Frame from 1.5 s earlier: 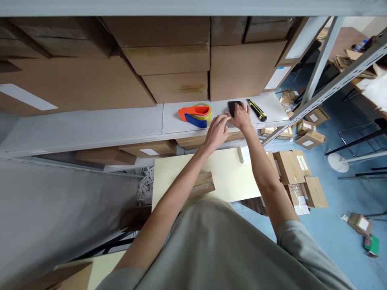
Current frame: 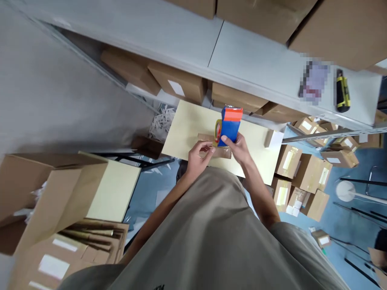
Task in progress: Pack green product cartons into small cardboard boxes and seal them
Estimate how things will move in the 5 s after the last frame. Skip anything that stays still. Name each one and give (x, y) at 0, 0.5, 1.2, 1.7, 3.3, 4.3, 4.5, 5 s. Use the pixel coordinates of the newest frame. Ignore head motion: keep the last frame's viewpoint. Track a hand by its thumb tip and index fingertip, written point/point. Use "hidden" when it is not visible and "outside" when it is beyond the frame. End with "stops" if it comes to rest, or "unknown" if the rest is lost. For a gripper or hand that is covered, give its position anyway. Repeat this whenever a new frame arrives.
orange and blue tape dispenser: (229, 127) (209, 150) (213, 157) (212, 161) (225, 147) (248, 152) (251, 153) (251, 155)
left hand: (213, 148)/(211, 144) (199, 148)/(197, 142) (202, 157)/(202, 155) (203, 153)/(202, 156) (209, 139)/(210, 132) (211, 141)/(209, 131) (210, 144)/(199, 131) (209, 146)/(201, 146)
right hand: (222, 135)/(221, 132) (206, 160)/(207, 153) (214, 169)/(218, 164) (211, 167)/(218, 166) (219, 152)/(226, 152) unknown

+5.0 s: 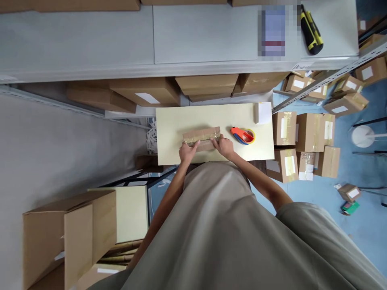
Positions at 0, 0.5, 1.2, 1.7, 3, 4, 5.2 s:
orange and blue tape dispenser: (243, 135) (243, 135) (233, 159) (235, 189) (248, 150) (229, 153) (218, 142)
left hand: (197, 142)/(190, 145) (189, 150)/(187, 146) (228, 175)/(224, 170) (228, 191)/(219, 177) (211, 156)/(209, 156) unknown
right hand: (210, 139)/(219, 139) (221, 145)/(217, 140) (232, 161)/(233, 161) (237, 196)/(234, 187) (248, 157)/(251, 149) (228, 160)/(230, 157) (219, 148)/(216, 144)

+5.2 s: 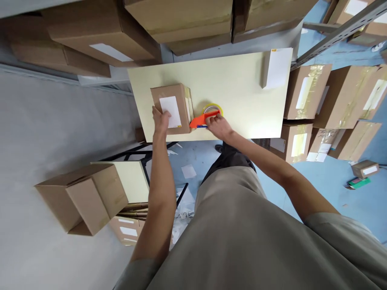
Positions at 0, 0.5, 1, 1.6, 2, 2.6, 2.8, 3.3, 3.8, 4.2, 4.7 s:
small brown cardboard box: hidden (172, 110) (172, 113) (175, 114) (174, 114) (166, 121) (166, 121) (166, 121) (177, 114) (179, 115) (197, 108)
orange and blue tape dispenser: (206, 118) (198, 130) (219, 106) (217, 119) (217, 106) (170, 34) hidden outside outside outside outside
right hand: (209, 124)/(207, 118) (203, 136)/(201, 134) (217, 115)/(219, 108) (222, 126)/(219, 118) (217, 114)/(220, 106) (184, 62)/(192, 52) outside outside (201, 143)/(197, 142) (206, 123)/(207, 122) (222, 107)/(219, 103)

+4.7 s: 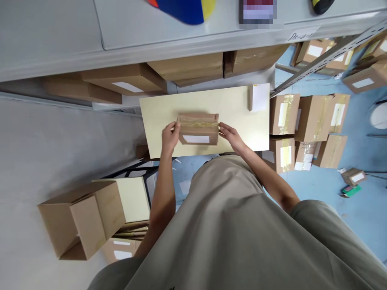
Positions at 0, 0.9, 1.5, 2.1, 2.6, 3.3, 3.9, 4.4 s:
small brown cardboard box: (198, 129) (220, 116) (222, 121) (218, 120) (222, 122) stops
white shipping label: (261, 97) (261, 97) (261, 97) (258, 96) (264, 115) (254, 144) (218, 164) (206, 195)
left hand: (180, 122)/(180, 126) (206, 134)/(203, 127) (206, 111)/(208, 102) (234, 114)/(238, 102) (249, 116)/(257, 108) (251, 124)/(252, 133) (210, 187)/(211, 178) (202, 221)/(205, 208)
right hand: (218, 127)/(216, 125) (236, 131)/(236, 120) (257, 99)/(256, 89) (258, 88)/(255, 87) (266, 125)/(260, 127) (255, 140)/(254, 140) (207, 167)/(211, 153) (188, 199)/(194, 184)

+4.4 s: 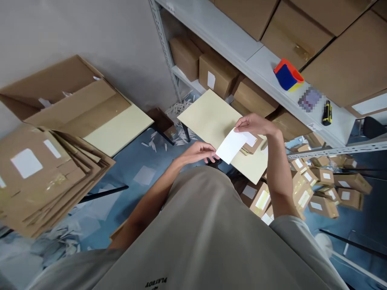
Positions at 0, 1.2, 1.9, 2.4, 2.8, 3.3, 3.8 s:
white shipping label: (232, 145) (209, 155) (240, 148) (250, 138) (243, 133) (239, 137) (242, 129)
left hand: (218, 155)/(217, 157) (205, 154)/(205, 156) unknown
right hand: (230, 131)/(235, 131) (203, 151)/(204, 154) (246, 143)/(246, 151) (260, 137)/(256, 142) (242, 141)/(239, 142) (257, 135)/(253, 136) (254, 136)/(246, 143)

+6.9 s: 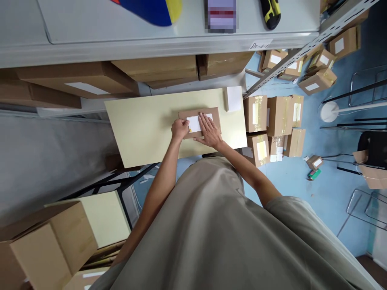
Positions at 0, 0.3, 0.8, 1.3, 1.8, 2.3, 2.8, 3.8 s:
small brown cardboard box: (200, 123) (200, 124) (200, 124) (199, 124) (200, 123) (200, 123) (207, 146) (287, 167)
left hand: (189, 121)/(189, 125) (186, 122)/(188, 126) (185, 120)/(186, 123) (183, 123)/(185, 123) (189, 131)/(182, 126) (192, 140)/(182, 130) (188, 146)/(187, 143) (270, 152)/(273, 148)
right hand: (192, 137)/(197, 116) (184, 139)/(188, 118) (185, 144)/(186, 124) (201, 138)/(205, 121) (204, 139)/(208, 123) (212, 134)/(217, 123) (223, 146)/(223, 149) (290, 178)/(282, 174)

